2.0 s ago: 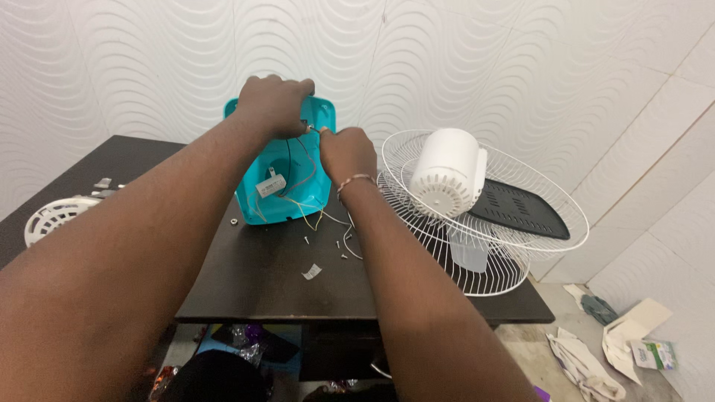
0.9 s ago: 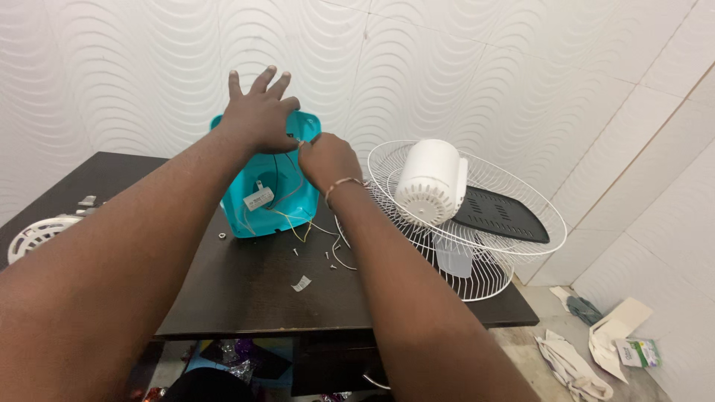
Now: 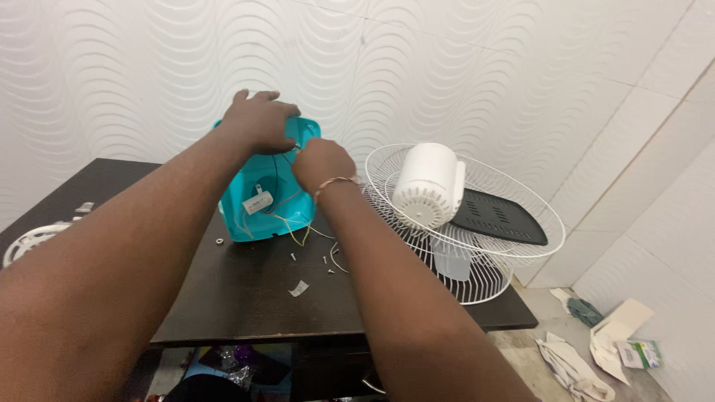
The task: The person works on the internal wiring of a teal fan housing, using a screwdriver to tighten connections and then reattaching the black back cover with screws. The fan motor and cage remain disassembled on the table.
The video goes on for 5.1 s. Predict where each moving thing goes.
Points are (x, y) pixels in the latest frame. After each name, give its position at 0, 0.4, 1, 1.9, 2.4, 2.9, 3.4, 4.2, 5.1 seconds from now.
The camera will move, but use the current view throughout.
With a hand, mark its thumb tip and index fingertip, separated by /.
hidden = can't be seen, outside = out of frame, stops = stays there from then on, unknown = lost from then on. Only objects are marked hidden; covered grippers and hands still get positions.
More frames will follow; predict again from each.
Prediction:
yellow-handled screwdriver: (299, 151) (303, 149) (303, 152) (310, 169) (250, 238) (240, 255) (245, 247) stops
left hand: (291, 148)/(297, 115) (288, 150)/(295, 117) (287, 152)/(293, 118) (277, 155)/(289, 111) (224, 223)/(222, 193) (229, 249)/(235, 228) (229, 255)/(233, 235) (229, 254)/(236, 235) (247, 257)/(256, 237)
right hand: (300, 153)/(310, 158) (308, 160)/(308, 163) (309, 155)/(315, 162) (309, 177)/(321, 168) (277, 240)/(268, 226) (258, 251)/(250, 243) (284, 239)/(278, 237) (291, 257)/(292, 246) (289, 251)/(289, 250)

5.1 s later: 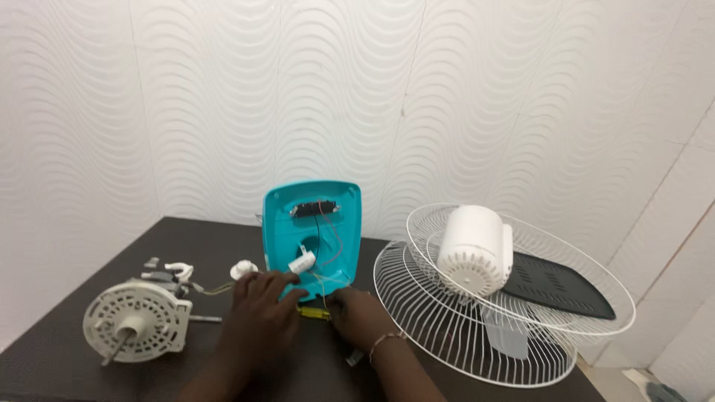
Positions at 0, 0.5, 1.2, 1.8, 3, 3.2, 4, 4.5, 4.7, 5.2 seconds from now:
black vented back cover: (555, 286) (555, 286) (555, 286) (555, 286) (567, 243) (552, 234) (513, 157) (331, 205) (318, 232) (352, 221)
left hand: (293, 312)/(302, 292) (310, 318)/(319, 297) (318, 310)/(329, 293) (363, 304)/(373, 289) (341, 300)/(350, 283) (330, 321)/(341, 301) (307, 305)/(314, 290) (276, 264)/(273, 245) (264, 261)/(253, 237) (261, 262)/(245, 239)
right hand: (331, 305)/(331, 303) (334, 300)/(334, 295) (340, 290)/(335, 284) (458, 214)/(459, 207) (549, 252)/(562, 244) (568, 245)/(579, 239) (541, 210)/(554, 207) (387, 219)/(394, 212) (385, 219)/(391, 212) (414, 206)/(411, 197)

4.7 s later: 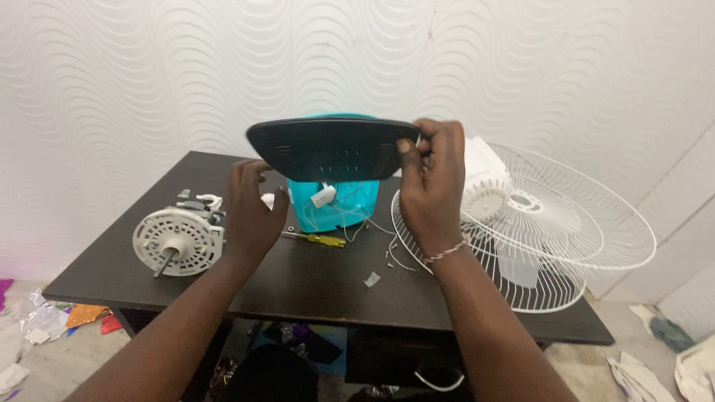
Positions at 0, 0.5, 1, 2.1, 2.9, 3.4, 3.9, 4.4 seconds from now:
teal fan base housing: (333, 186) (333, 186) (333, 186) (333, 186) (333, 186) (333, 186) (341, 159) (331, 140)
black vented back cover: (333, 148) (367, 145) (356, 155) (347, 280) (343, 287) (360, 305) (355, 297) (354, 307)
left hand: (283, 188)/(271, 164) (280, 190)/(264, 167) (292, 198)/(291, 200) (294, 190)/(280, 187) (307, 220)/(300, 210) (295, 212)/(271, 205) (295, 180)/(287, 192) (289, 159)/(285, 180)
right hand: (401, 142)/(407, 136) (432, 135)/(431, 126) (432, 163)/(429, 159) (413, 261)/(397, 274) (394, 259)/(405, 272) (411, 262)/(417, 286) (404, 260)/(411, 277) (377, 236)/(389, 239)

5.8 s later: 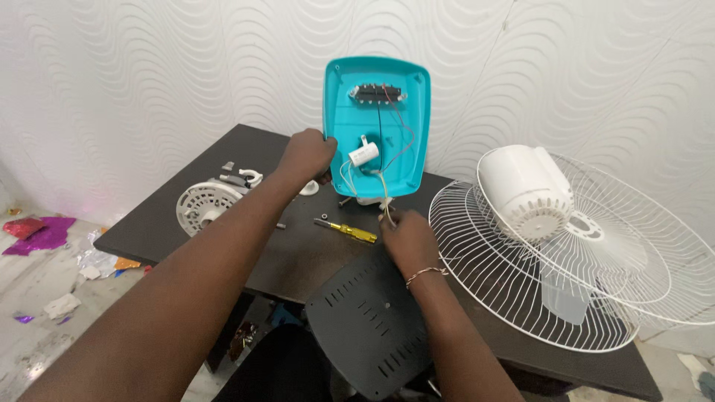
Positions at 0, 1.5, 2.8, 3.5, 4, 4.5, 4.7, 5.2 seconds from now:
teal fan base housing: (375, 128) (374, 131) (369, 126) (365, 124) (362, 128) (362, 155) (358, 156) (366, 157)
bundle of thin wires: (385, 201) (412, 161) (387, 179) (396, 154) (394, 166) (387, 224) (388, 215) (409, 202)
left hand: (332, 140)/(328, 162) (326, 146)/(323, 168) (323, 144)/(321, 163) (320, 142)/(320, 164) (321, 144)/(321, 168) (322, 163)/(317, 185) (322, 169)/(315, 185) (382, 205)/(379, 187)
right hand: (380, 218)/(387, 220) (436, 163)/(429, 169) (395, 199)/(402, 198) (415, 162)/(419, 160) (410, 172)/(408, 181) (398, 230)/(408, 233) (402, 217)/(407, 220) (432, 196)/(428, 197)

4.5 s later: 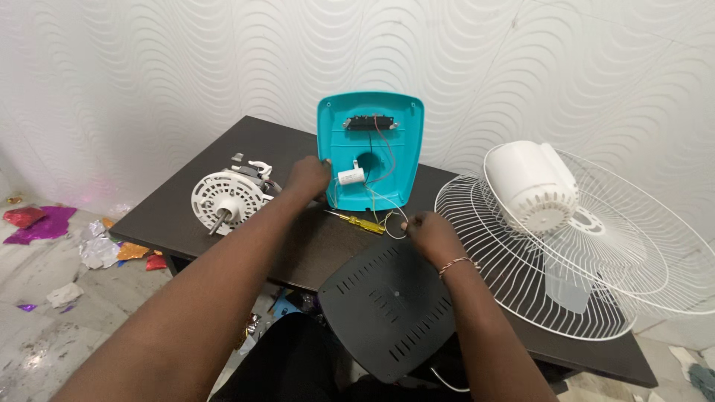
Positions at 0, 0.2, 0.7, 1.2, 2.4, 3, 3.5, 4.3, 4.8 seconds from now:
teal fan base housing: (370, 151) (366, 151) (387, 149) stops
bundle of thin wires: (393, 217) (396, 206) (420, 193) (423, 195) (369, 199) (372, 198) stops
left hand: (328, 159)/(323, 180) (328, 165)/(321, 180) (388, 199)/(384, 183) (403, 213)/(399, 208) (364, 205)/(357, 202) (349, 198)/(333, 201) (349, 201)/(340, 202) (358, 195)/(350, 188) (364, 201)/(362, 191)
right hand: (401, 225)/(411, 228) (406, 212)/(411, 215) (435, 191)/(431, 193) (446, 188)/(444, 189) (366, 202)/(370, 195) (373, 204)/(374, 209) (371, 203)/(371, 207) stops

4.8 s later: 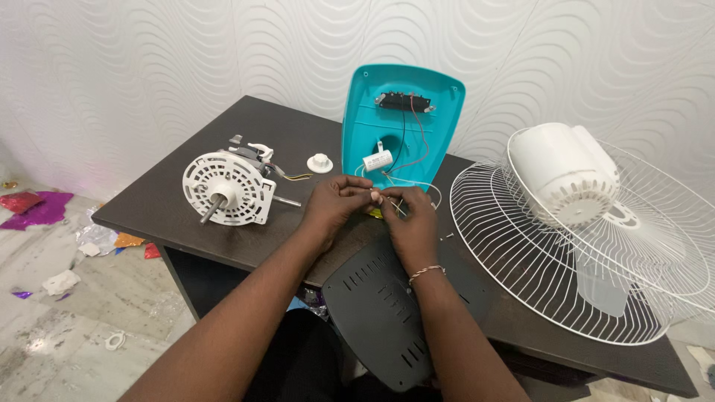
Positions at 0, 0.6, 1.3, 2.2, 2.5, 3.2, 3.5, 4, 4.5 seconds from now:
left hand: (374, 194)/(371, 183) (373, 195)/(362, 183) (371, 190)/(374, 188) (376, 189)/(376, 191) (379, 193)/(369, 187) (380, 197)/(387, 184) (379, 196)/(384, 189) stops

